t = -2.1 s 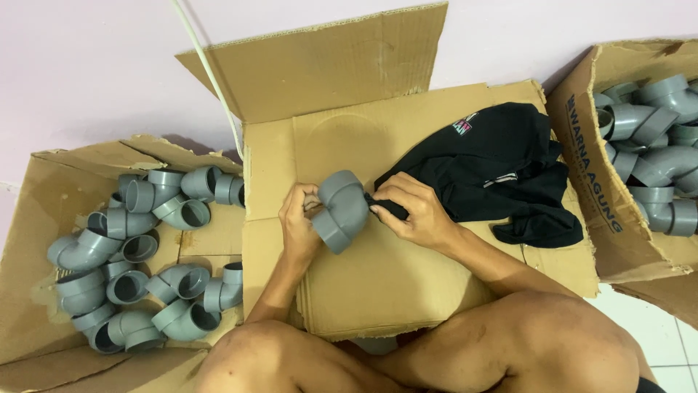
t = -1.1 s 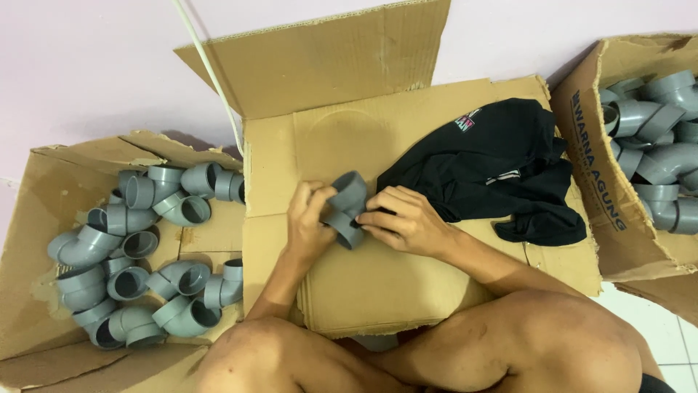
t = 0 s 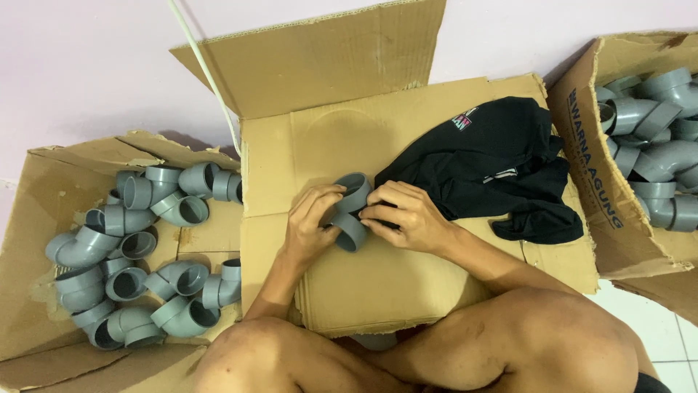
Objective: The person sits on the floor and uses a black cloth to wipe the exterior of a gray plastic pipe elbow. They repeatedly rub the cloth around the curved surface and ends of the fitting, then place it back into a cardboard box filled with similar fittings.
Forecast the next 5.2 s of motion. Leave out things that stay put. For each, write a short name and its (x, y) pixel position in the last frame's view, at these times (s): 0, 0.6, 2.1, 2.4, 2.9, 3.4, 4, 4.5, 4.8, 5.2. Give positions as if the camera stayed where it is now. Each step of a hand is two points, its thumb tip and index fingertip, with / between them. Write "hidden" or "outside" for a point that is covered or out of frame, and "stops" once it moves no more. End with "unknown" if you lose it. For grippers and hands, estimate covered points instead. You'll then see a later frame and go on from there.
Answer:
left hand: (341, 206)/(342, 198) (333, 199)/(320, 179) (341, 198)/(330, 187) (339, 203)/(325, 186) (347, 208)/(336, 190) (332, 200)/(323, 193) (339, 208)/(331, 196) (344, 205)/(330, 196) (349, 206)/(343, 206) (331, 199)/(330, 201)
right hand: (360, 219)/(364, 218) (371, 198)/(370, 194) (360, 216)/(365, 202) (373, 193)/(371, 188) (375, 190)/(377, 185) (365, 217)/(365, 213) (375, 196)/(374, 191) (365, 209)/(365, 206) (360, 220)/(362, 220) (367, 203)/(367, 197)

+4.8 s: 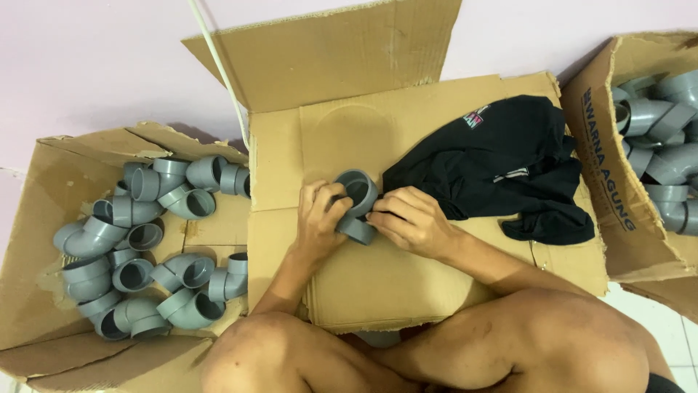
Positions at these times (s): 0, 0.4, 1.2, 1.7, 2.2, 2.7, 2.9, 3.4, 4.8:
left hand: (357, 204)/(352, 204) (339, 197)/(339, 199) (356, 204)/(352, 185) (340, 202)/(331, 198) (343, 203)/(334, 196) (356, 206)/(349, 202) (352, 207)/(345, 207) (351, 195)/(342, 201) (348, 205)/(340, 207)
right hand: (369, 218)/(371, 219) (376, 201)/(376, 196) (376, 209)/(373, 206) (366, 225)/(369, 219) (367, 229)/(369, 223) (382, 190)/(380, 187) (382, 189)/(382, 184) (379, 200)/(381, 195) (381, 192)/(382, 189)

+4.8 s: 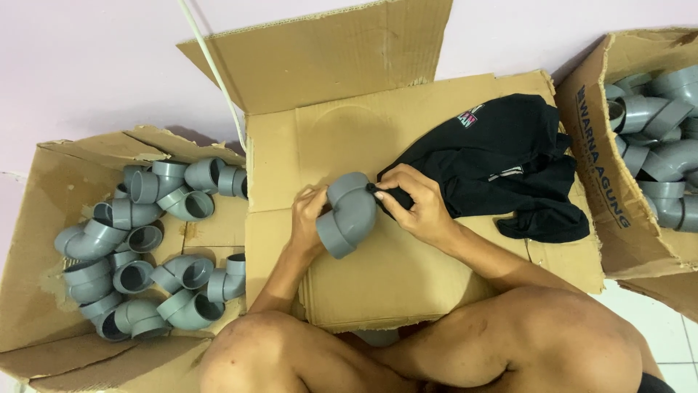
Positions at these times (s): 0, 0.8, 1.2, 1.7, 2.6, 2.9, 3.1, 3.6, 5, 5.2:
left hand: (345, 204)/(337, 207) (340, 205)/(335, 201) (334, 201)/(326, 206) (336, 204)/(329, 207) (337, 206)/(334, 206) (352, 208)/(344, 200) (353, 222)/(356, 190) (353, 212)/(350, 192) (342, 208)/(337, 183) (346, 209)/(340, 182)
right hand: (376, 191)/(377, 188) (372, 201)/(372, 200) (374, 197)/(373, 197) (374, 198)/(371, 196) (374, 200)/(374, 199) (367, 209)/(369, 207) (365, 213)/(368, 209) (361, 219)/(362, 214) (377, 191)/(377, 183) (378, 190)/(378, 185)

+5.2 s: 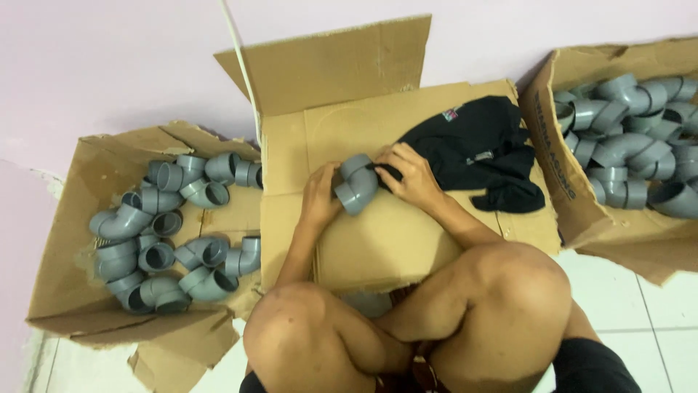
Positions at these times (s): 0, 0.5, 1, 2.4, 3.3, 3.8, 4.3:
gray plastic pipe elbow: (357, 183) (358, 180) (356, 178) (351, 175) (352, 183) (348, 168) (349, 171)
left hand: (347, 190)/(343, 166) (351, 184)/(344, 174) (338, 182)/(341, 171) (333, 182)/(338, 167) (344, 191)/(340, 165) (335, 179)/(348, 145) (345, 174)/(346, 154)
right hand: (375, 168)/(375, 163) (380, 174)/(379, 170) (378, 187)/(379, 184) (376, 194)/(377, 188) (361, 170)/(356, 166) (363, 166)/(361, 163) (362, 174)/(360, 169)

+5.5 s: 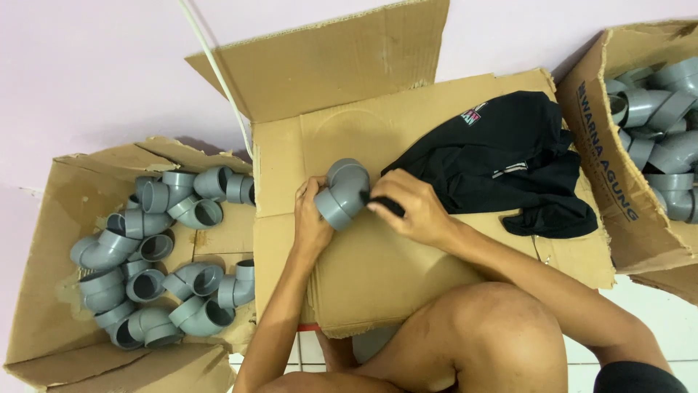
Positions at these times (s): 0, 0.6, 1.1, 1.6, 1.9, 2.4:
right hand: (367, 204)/(369, 198) (381, 178)/(380, 172) (373, 193)/(375, 186) (369, 200)/(370, 197) (373, 195)/(373, 191) (382, 181)/(376, 177)

